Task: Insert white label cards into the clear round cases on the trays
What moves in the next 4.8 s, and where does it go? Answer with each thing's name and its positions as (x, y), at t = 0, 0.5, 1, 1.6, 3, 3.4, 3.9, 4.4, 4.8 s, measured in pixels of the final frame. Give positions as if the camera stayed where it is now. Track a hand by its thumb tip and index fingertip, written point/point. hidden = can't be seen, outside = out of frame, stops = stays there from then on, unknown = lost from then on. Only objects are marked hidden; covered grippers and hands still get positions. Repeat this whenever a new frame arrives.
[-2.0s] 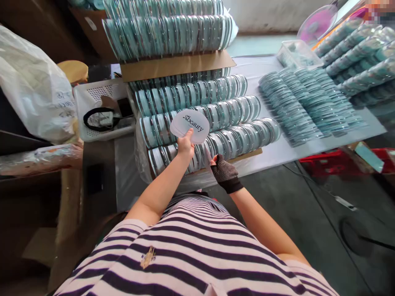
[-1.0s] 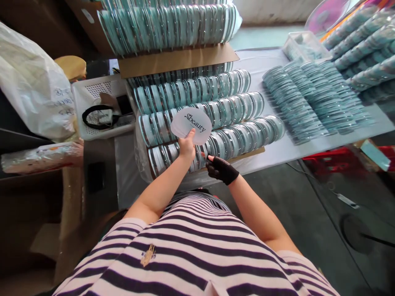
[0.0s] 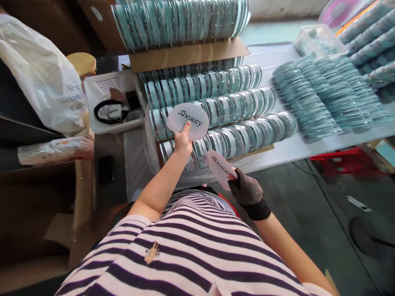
stack of white round label cards: (188, 120) (187, 122) (186, 122) (185, 122) (172, 124) (169, 125) (167, 126) (168, 129) (154, 129)
white round label card: (221, 169) (204, 151) (204, 152) hidden hidden hidden hidden hidden hidden
white round label card: hidden hidden hidden hidden hidden hidden hidden (185, 131) (193, 131)
left hand: (188, 121)/(180, 116) (189, 123)/(182, 118) (187, 124)/(180, 119) (188, 123)/(180, 118) (176, 123)/(170, 117) (173, 123)/(167, 118) (170, 123)/(166, 119) (178, 130)/(173, 127) (168, 130)/(167, 127)
right hand: (231, 176)/(229, 170) (206, 160)/(209, 156) (206, 161)/(206, 163) (203, 152)/(200, 156) (199, 170)/(198, 162) (197, 161)/(199, 161) (190, 166)/(190, 164) (193, 137)/(199, 120) (201, 148)/(206, 139)

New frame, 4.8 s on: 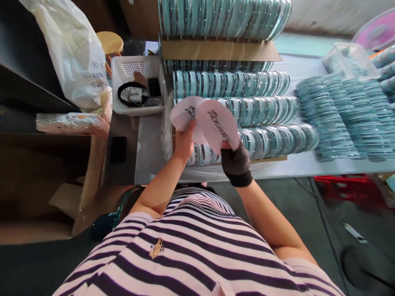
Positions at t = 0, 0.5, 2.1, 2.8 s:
stack of white round label cards: (186, 115) (146, 145) (147, 155) (147, 155)
white round label card: (217, 126) (208, 168) (190, 150) hidden
left hand: (194, 120)/(191, 117) (148, 143)/(138, 140) (183, 141)/(180, 129) (184, 141)/(181, 130)
right hand: (223, 144)/(227, 137) (214, 176)/(212, 166) (194, 151)/(194, 150) (185, 167)/(184, 166)

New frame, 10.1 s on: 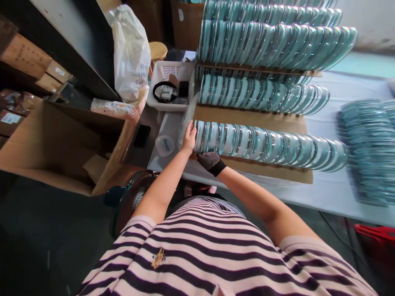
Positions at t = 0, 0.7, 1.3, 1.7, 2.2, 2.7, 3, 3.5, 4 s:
left hand: (194, 127)/(193, 120) (209, 135)/(210, 127) (212, 137)/(215, 129) (221, 144)/(224, 132) (221, 143)/(224, 131) (234, 148)/(240, 135) (236, 149)/(241, 136) (235, 151)/(239, 135) (250, 152)/(254, 137)
right hand: (197, 157)/(198, 159) (213, 126)/(213, 124) (218, 145)/(219, 145) (228, 128)/(231, 127) (227, 147)/(226, 147) unknown

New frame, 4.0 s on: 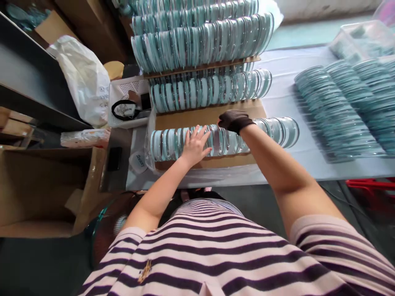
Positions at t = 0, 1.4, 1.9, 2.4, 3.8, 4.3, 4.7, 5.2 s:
left hand: (209, 149)/(209, 134) (227, 150)/(224, 133) (226, 149)/(224, 135) (226, 150)/(224, 134) (241, 149)/(239, 132) (241, 150)/(242, 134) (256, 149)/(256, 132) (253, 150)/(252, 134)
right hand: (217, 126)/(218, 126) (226, 129)/(223, 126) unknown

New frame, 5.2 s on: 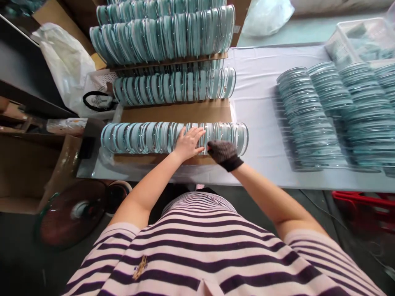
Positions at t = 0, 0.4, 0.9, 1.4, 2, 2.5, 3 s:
left hand: (203, 147)/(205, 132) (206, 147)/(207, 131) (217, 145)/(219, 129) (218, 145)/(219, 129) (232, 148)/(235, 131) (233, 147)/(237, 131) (170, 158)/(174, 148)
right hand: (209, 146)/(209, 145) (217, 146)/(217, 146) (220, 127)/(221, 125) (224, 159)/(223, 159) (235, 127)/(238, 125) (232, 160)/(233, 163) (191, 169)/(191, 172)

